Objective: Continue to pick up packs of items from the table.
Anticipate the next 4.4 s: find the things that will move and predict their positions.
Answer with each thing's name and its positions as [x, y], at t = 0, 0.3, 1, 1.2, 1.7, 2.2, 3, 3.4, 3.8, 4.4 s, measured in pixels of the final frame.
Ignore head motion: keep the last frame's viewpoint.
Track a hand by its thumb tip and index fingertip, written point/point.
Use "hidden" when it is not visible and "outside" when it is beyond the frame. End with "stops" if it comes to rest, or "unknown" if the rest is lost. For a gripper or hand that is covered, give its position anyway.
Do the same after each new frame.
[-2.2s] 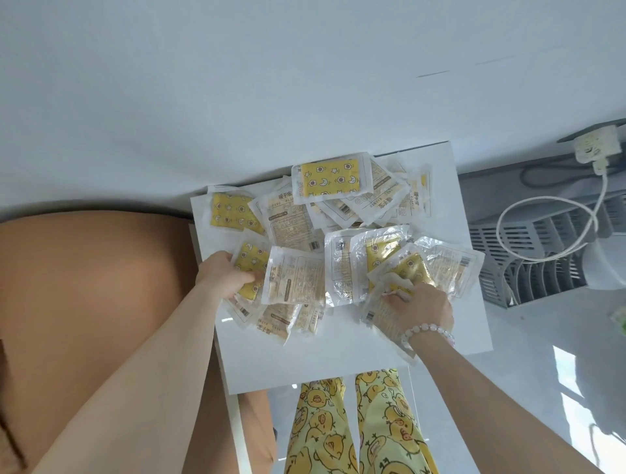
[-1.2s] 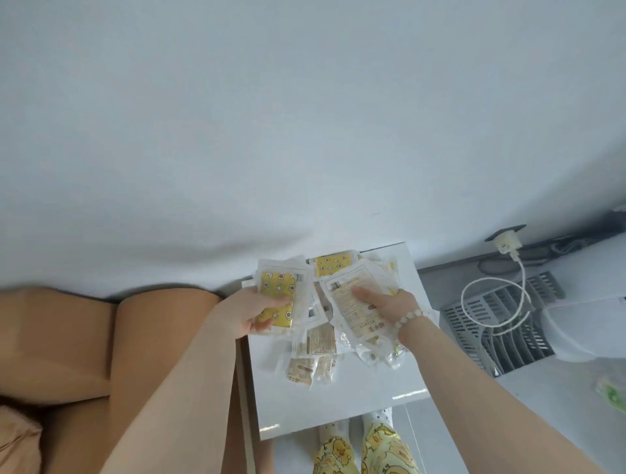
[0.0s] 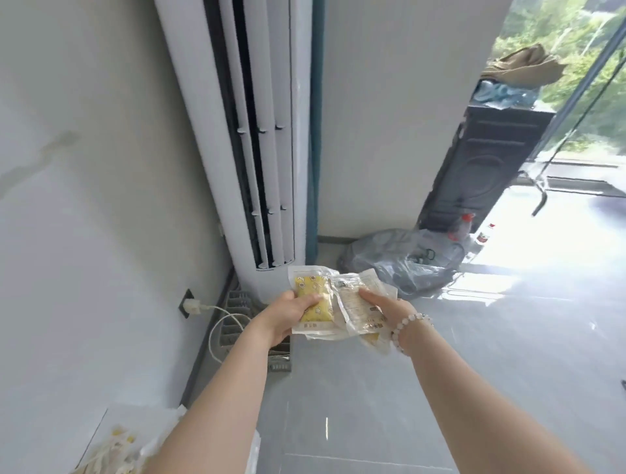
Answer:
bunch of mask packs, yellow patterned pack on top: [315, 301] [486, 307] outside outside hidden hidden hidden hidden hidden hidden
bunch of mask packs, beige printed label on top: [364, 306] [549, 335] outside outside hidden hidden hidden hidden hidden hidden
left hand: [321, 296]/[322, 297] [483, 305]/[481, 308] outside outside unknown
right hand: [355, 291]/[364, 301] [538, 320]/[538, 330] outside outside unknown

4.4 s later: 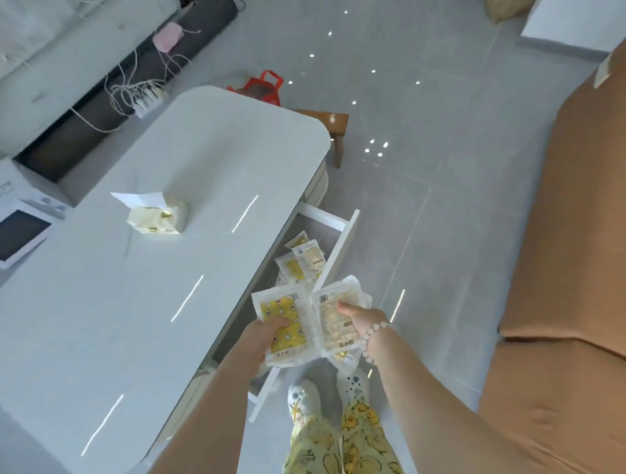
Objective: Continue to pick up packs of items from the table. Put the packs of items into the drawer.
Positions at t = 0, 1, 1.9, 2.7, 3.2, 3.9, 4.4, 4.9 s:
bunch of mask packs, yellow patterned pack on top: [286, 324] [267, 303] [269, 304] [233, 315] hidden hidden hidden hidden
bunch of mask packs, beige printed label on top: [341, 318] [285, 288] [288, 289] [254, 304] hidden hidden hidden hidden
left hand: [290, 323]/[291, 319] [273, 304]/[269, 307] [270, 312]/[254, 316] [171, 318]/[164, 302] outside unknown
right hand: [332, 299]/[351, 316] [282, 284]/[293, 286] [300, 285]/[300, 267] [201, 272]/[202, 261] outside unknown

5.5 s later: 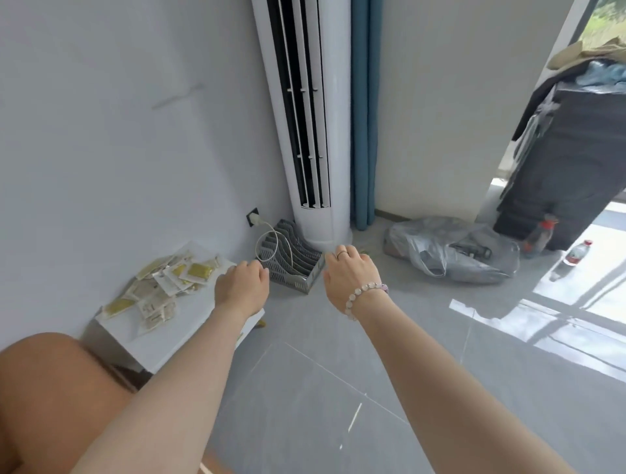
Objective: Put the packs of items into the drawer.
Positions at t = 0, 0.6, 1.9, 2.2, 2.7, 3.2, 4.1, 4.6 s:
thick bunch of yellow patterned mask packs: hidden hidden [173, 271] [173, 271] [178, 274] [180, 281] [165, 222] [216, 181]
small bunch of yellow mask packs: [200, 272] [200, 272] [200, 272] [200, 272] [201, 273] [208, 271] [198, 211] [246, 173]
left hand: [262, 264]/[257, 272] [232, 206]/[226, 213] [142, 256]/[133, 262] [165, 266]/[140, 281] [183, 270]/[155, 286] [178, 278]/[160, 292] [168, 216]/[164, 220] [220, 173]/[222, 174]
right hand: [323, 264]/[327, 255] [267, 181]/[271, 174] [187, 249]/[191, 220] [188, 270]/[196, 246] [200, 280]/[213, 261] [205, 276]/[219, 269] [192, 215]/[202, 218] [239, 173]/[247, 180]

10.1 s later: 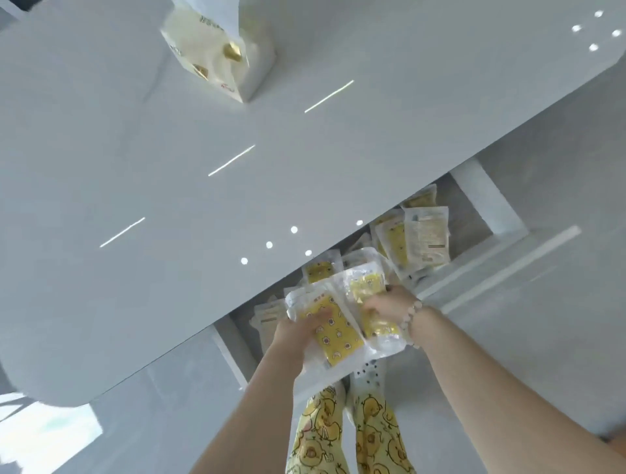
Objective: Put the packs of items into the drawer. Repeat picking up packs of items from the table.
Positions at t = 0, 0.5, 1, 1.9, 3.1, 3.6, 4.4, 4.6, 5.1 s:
thick bunch of yellow patterned mask packs: [328, 330] [341, 276] [336, 274] [327, 299] hidden hidden hidden hidden hidden
small bunch of yellow mask packs: [372, 305] [373, 254] [371, 252] [375, 283] hidden hidden hidden hidden hidden
left hand: [339, 309]/[322, 313] [347, 259]/[331, 261] [343, 255]/[320, 257] [302, 219]/[303, 202] unknown
right hand: [362, 307]/[370, 307] [363, 253]/[375, 248] [365, 251]/[382, 227] [379, 207]/[354, 188] unknown

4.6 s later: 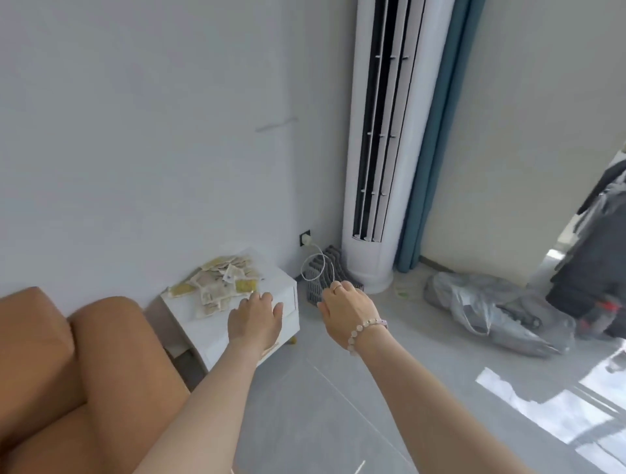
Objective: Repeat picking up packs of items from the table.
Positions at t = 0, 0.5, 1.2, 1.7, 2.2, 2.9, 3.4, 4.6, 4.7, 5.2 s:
bunch of white and beige mask packs: [212, 297] [212, 297] [212, 297] [212, 297] [219, 298] [217, 299] [216, 297] [259, 232] [274, 229] [356, 245]
bunch of yellow and beige mask packs: [246, 286] [246, 286] [246, 286] [246, 286] [248, 286] [253, 290] [257, 282] [284, 228] [298, 228] [381, 261]
left hand: [278, 298]/[268, 297] [258, 244]/[248, 246] [199, 232]/[189, 242] [207, 274]/[188, 294] [225, 293]/[198, 311] [223, 297]/[204, 308] [217, 298]/[208, 304] [262, 230]/[253, 229] [277, 228]/[271, 226] [354, 246]/[360, 244]
right hand: [320, 297]/[324, 294] [287, 229]/[292, 231] [247, 203]/[252, 205] [242, 257]/[260, 250] [238, 285]/[261, 268] [246, 285]/[262, 281] [253, 278]/[258, 279] [283, 223]/[285, 224] [298, 222]/[301, 225] [388, 252]/[394, 256]

